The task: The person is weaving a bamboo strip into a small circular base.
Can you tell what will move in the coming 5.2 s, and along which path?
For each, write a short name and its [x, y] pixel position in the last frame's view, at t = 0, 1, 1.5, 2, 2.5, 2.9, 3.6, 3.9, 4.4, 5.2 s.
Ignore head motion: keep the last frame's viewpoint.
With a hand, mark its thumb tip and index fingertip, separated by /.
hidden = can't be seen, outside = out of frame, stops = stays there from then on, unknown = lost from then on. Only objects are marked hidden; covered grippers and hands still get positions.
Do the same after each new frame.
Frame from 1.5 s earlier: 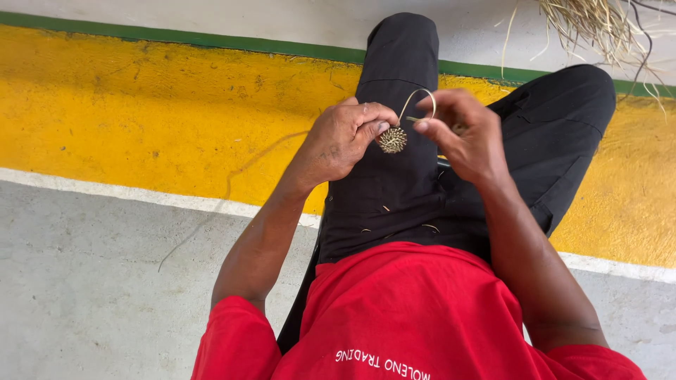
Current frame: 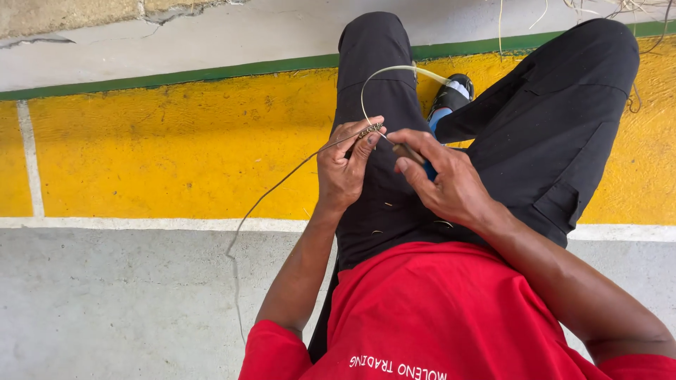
small round woven base: [371, 130] [373, 142] [376, 140] [375, 135] [376, 140] [375, 132] [376, 135] [380, 136] [381, 141] [385, 139]
pale bamboo strip: [382, 70] [405, 93] [408, 96] [406, 85] [413, 93] [406, 76] [402, 77] [410, 88] [414, 96] [412, 91]
long dark bamboo strip: [248, 214] [231, 205] [239, 200] [235, 168] [217, 222] [200, 204] [192, 199] [194, 229] [208, 236] [192, 189]
left hand: [377, 135]/[379, 117] [382, 145]/[383, 128] [382, 148]/[386, 131] [384, 138]/[384, 126] [382, 144]/[383, 129] [385, 140]/[385, 127] [384, 140]/[382, 125] [386, 144]/[385, 128] stops

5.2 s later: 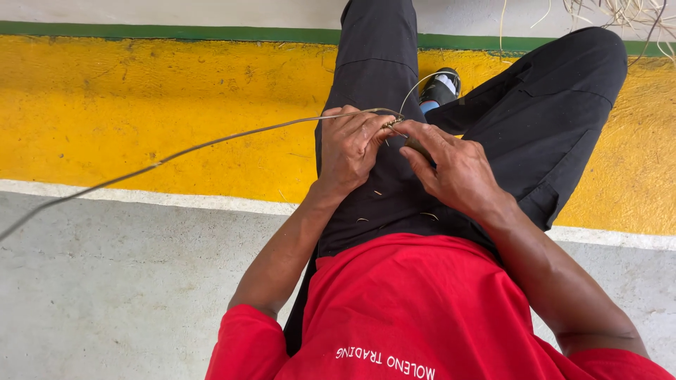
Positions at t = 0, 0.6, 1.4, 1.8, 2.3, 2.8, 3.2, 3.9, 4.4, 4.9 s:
small round woven base: [391, 125] [391, 118] [393, 121] [388, 117] [353, 101] [349, 115] [351, 124] [345, 127] [345, 121] [352, 122]
awl with blue handle: [416, 147] [419, 140] [416, 144] [411, 136] [410, 100] [386, 122] [389, 133] [381, 136] [382, 123] [390, 119]
pale bamboo strip: [426, 77] [425, 73] [427, 78] [429, 68] [388, 23] [366, 81] [379, 92] [375, 80] [365, 73] [364, 69]
long dark bamboo strip: [174, 156] [196, 194] [224, 222] [190, 176] [120, 161] [211, 68] [223, 146] [212, 167] [216, 169] [252, 176]
left hand: [392, 130]/[391, 117] [394, 126]/[392, 112] [390, 127]/[392, 114] [387, 127]/[390, 116] [357, 105]/[359, 104] [339, 124]/[334, 110] [330, 123]/[316, 118] [334, 126]/[313, 136] [334, 121]/[337, 109] [346, 124]/[345, 113]
right hand: [403, 150]/[400, 122] [403, 149]/[398, 120] [403, 150]/[400, 123] [399, 146]/[397, 120] [387, 104]/[390, 90] [364, 124]/[365, 112] [367, 133]/[367, 121] [357, 135]/[359, 126] [358, 128]/[357, 118] [368, 123]/[371, 113]

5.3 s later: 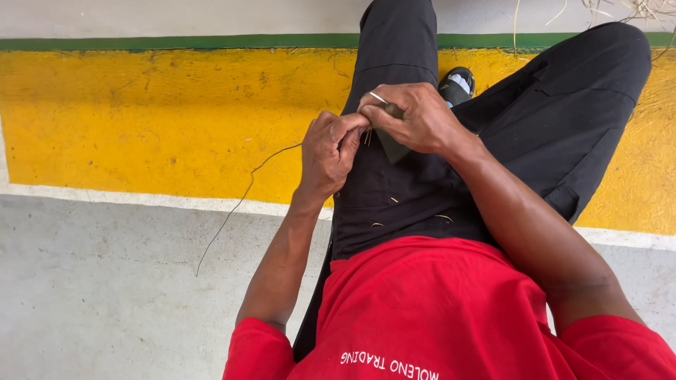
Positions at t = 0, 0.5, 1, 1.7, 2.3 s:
small round woven base: [367, 125] [375, 123] [375, 132] [374, 138] [375, 139]
awl with blue handle: [392, 109] [416, 97] [438, 135] [429, 142] [428, 146]
pale bamboo strip: [384, 71] [399, 66] [389, 108] [386, 111] [386, 113]
long dark bamboo strip: [254, 172] [254, 175] [266, 208] [274, 216] [277, 216]
left hand: [362, 126]/[363, 119] [368, 127]/[372, 120] stops
right hand: [369, 111]/[367, 102] [384, 97]/[385, 109] [399, 141]/[399, 127] [390, 140]/[393, 132] [389, 142]/[390, 134]

